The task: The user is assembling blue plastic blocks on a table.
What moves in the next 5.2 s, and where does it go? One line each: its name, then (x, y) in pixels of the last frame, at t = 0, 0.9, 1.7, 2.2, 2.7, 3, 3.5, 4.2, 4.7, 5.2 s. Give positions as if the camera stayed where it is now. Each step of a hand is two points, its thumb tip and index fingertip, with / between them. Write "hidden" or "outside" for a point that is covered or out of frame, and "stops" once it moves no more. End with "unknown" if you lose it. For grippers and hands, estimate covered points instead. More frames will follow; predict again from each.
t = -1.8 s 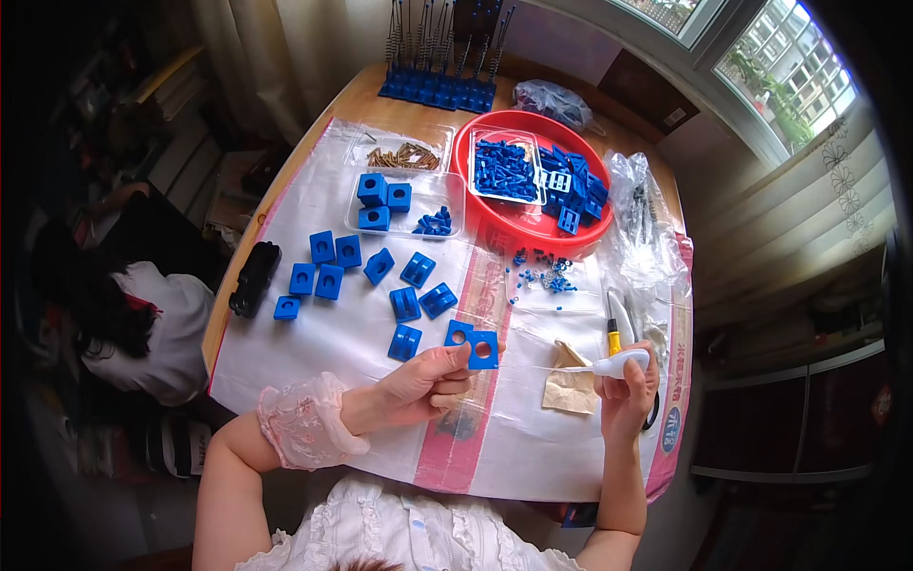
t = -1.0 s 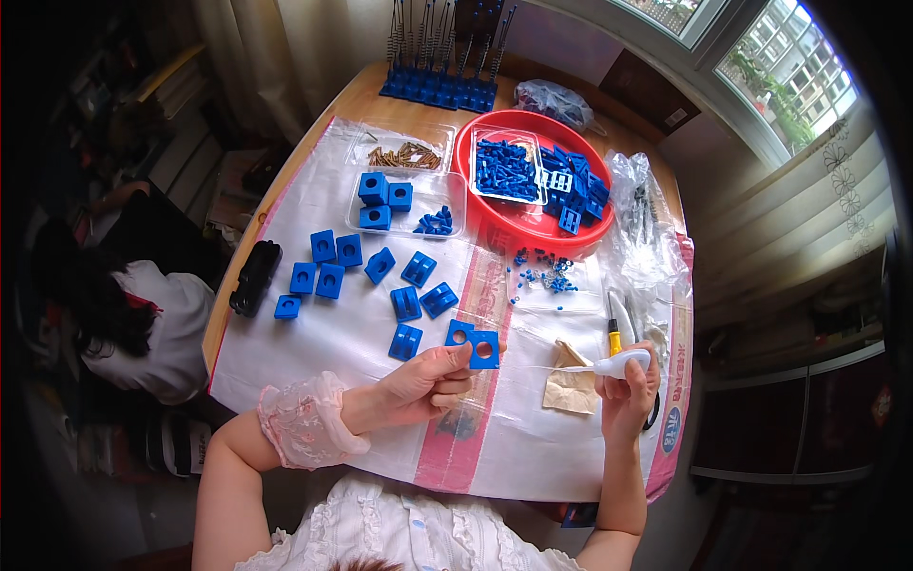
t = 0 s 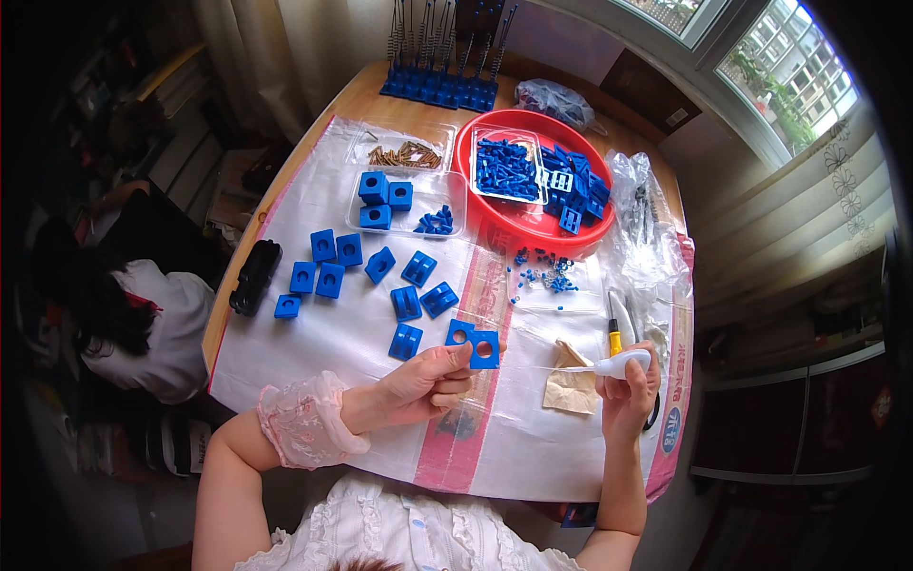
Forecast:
right hand: (632, 359)/(631, 361) (634, 359)/(632, 360) (616, 362)/(612, 362) stops

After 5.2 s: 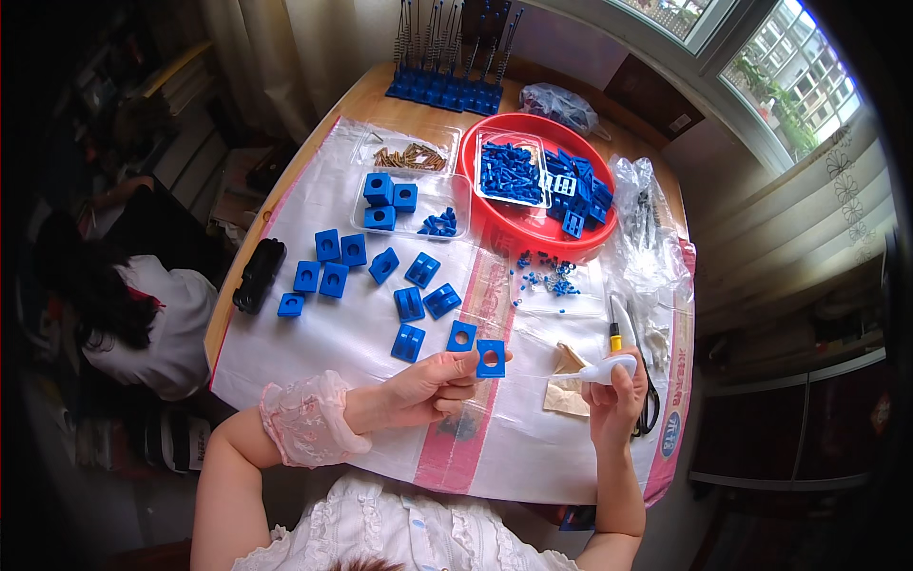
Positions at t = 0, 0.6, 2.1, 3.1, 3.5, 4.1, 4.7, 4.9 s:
white glue bottle: (609, 370) (621, 366) (600, 354) (605, 355) (649, 342) (596, 326) (578, 326) (579, 327)
left hand: (475, 352)/(501, 359) (475, 350)/(503, 360) (462, 336)/(493, 345) stops
right hand: (618, 364)/(614, 367) (632, 362)/(626, 362) (605, 355)/(603, 347) (611, 357)/(608, 348) (645, 348)/(653, 331) (590, 332)/(601, 321) (574, 335)/(584, 317) (575, 337)/(587, 315)

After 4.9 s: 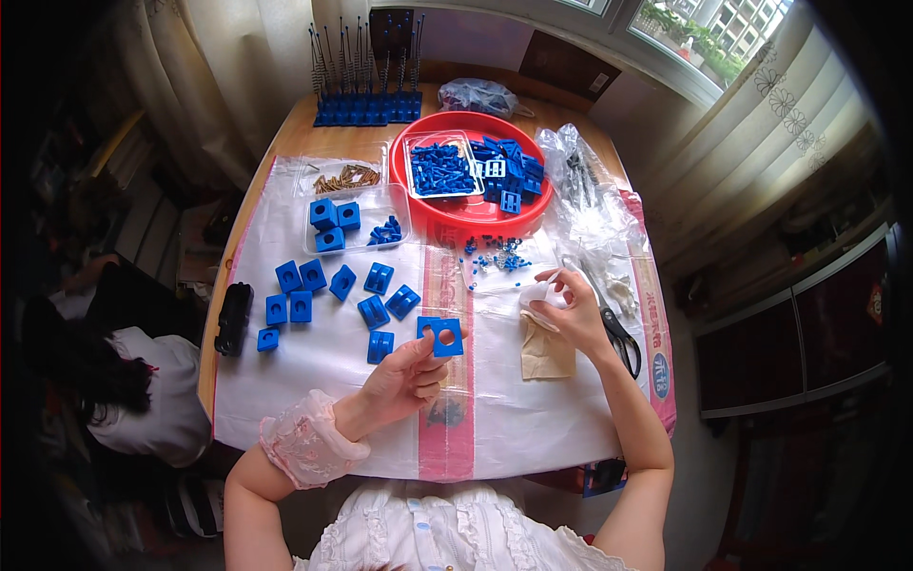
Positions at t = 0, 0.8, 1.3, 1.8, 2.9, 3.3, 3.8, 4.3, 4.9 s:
flat blue plate with round hole: (447, 337) (443, 334) (444, 335) (477, 329) (457, 364) (489, 336) (482, 343) (477, 331) (479, 323)
blue ridged block piece: (379, 347) (379, 347) (379, 347) (379, 347) (379, 347) (381, 345) (383, 343) (422, 343) (429, 335)
left hand: (427, 331)/(463, 335) (420, 328)/(456, 333) (418, 329)/(444, 346) (442, 335)/(470, 340) (445, 359)/(481, 361) (434, 347)/(430, 350) (390, 350)/(365, 344) (422, 344)/(417, 340) (427, 327)/(440, 319)
right hand: (536, 306)/(543, 282) (445, 367)/(437, 309) (444, 362)/(432, 311) (494, 345)/(485, 309) (469, 381)/(461, 345) (497, 355)/(499, 321) (489, 359)/(491, 326) (487, 349)/(489, 313) (488, 343)/(487, 303)

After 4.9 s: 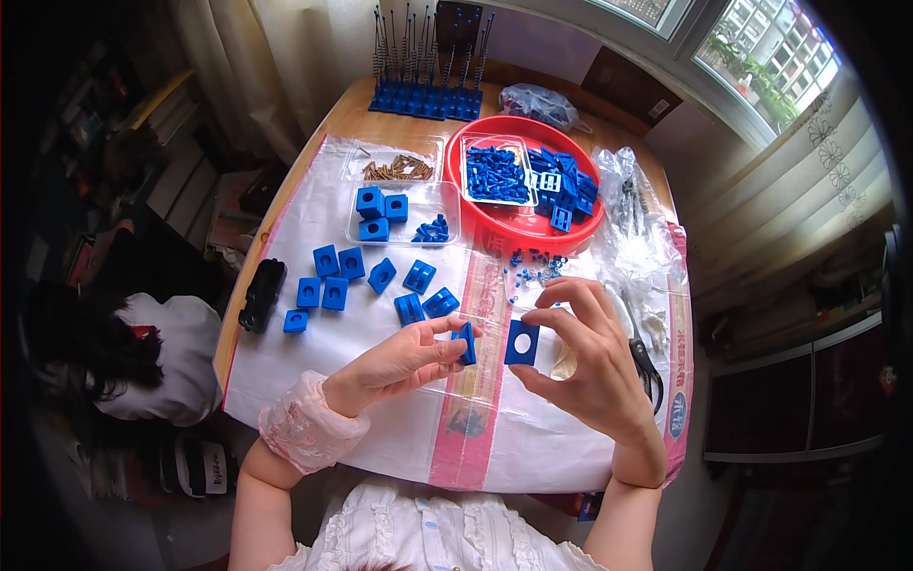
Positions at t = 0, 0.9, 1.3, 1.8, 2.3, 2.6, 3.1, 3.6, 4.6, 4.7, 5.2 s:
flat blue plate with round hole: (522, 343) (491, 341) (488, 343) (485, 345) stops
left hand: (465, 336)/(478, 329) (463, 327)/(499, 335) (462, 334)/(491, 345) (466, 342)/(488, 349) stops
right hand: (527, 364)/(534, 324) (499, 362)/(504, 322) (495, 363)/(499, 324) (492, 368)/(497, 328) (491, 369)/(495, 331) (492, 370)/(495, 330) stops

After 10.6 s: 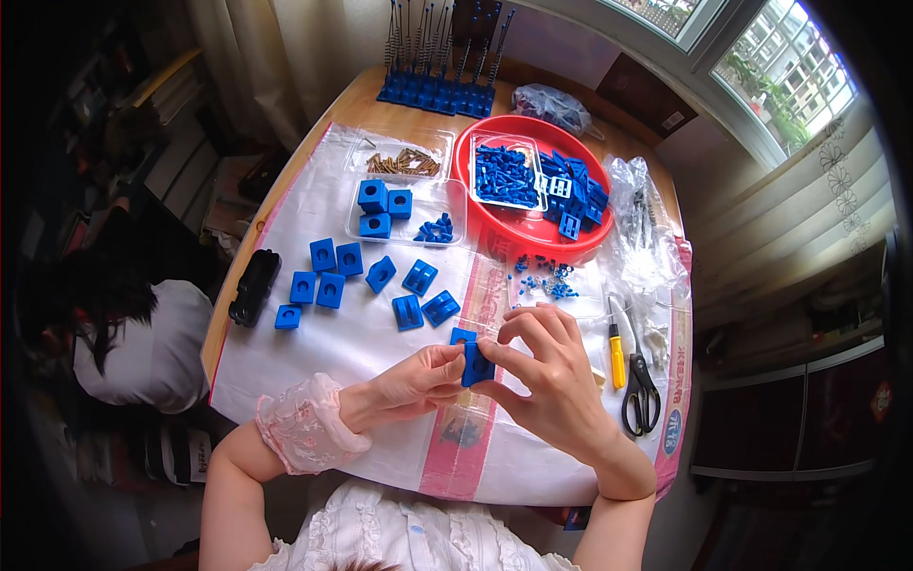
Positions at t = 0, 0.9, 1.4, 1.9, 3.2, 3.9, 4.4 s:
blue ridged block piece: (469, 364) (467, 366) (467, 368) (466, 366) (473, 353) (483, 368) (485, 374)
left hand: (460, 357)/(486, 364) (457, 356)/(481, 370) (457, 357)/(484, 368) (458, 358)/(484, 368) (462, 341)/(483, 354) stops
right hand: (488, 387)/(490, 348) (486, 390)/(490, 355) (487, 389)/(485, 353) (487, 390)/(486, 352) (490, 373)/(498, 319) (510, 367)/(494, 350) (505, 372)/(490, 368)

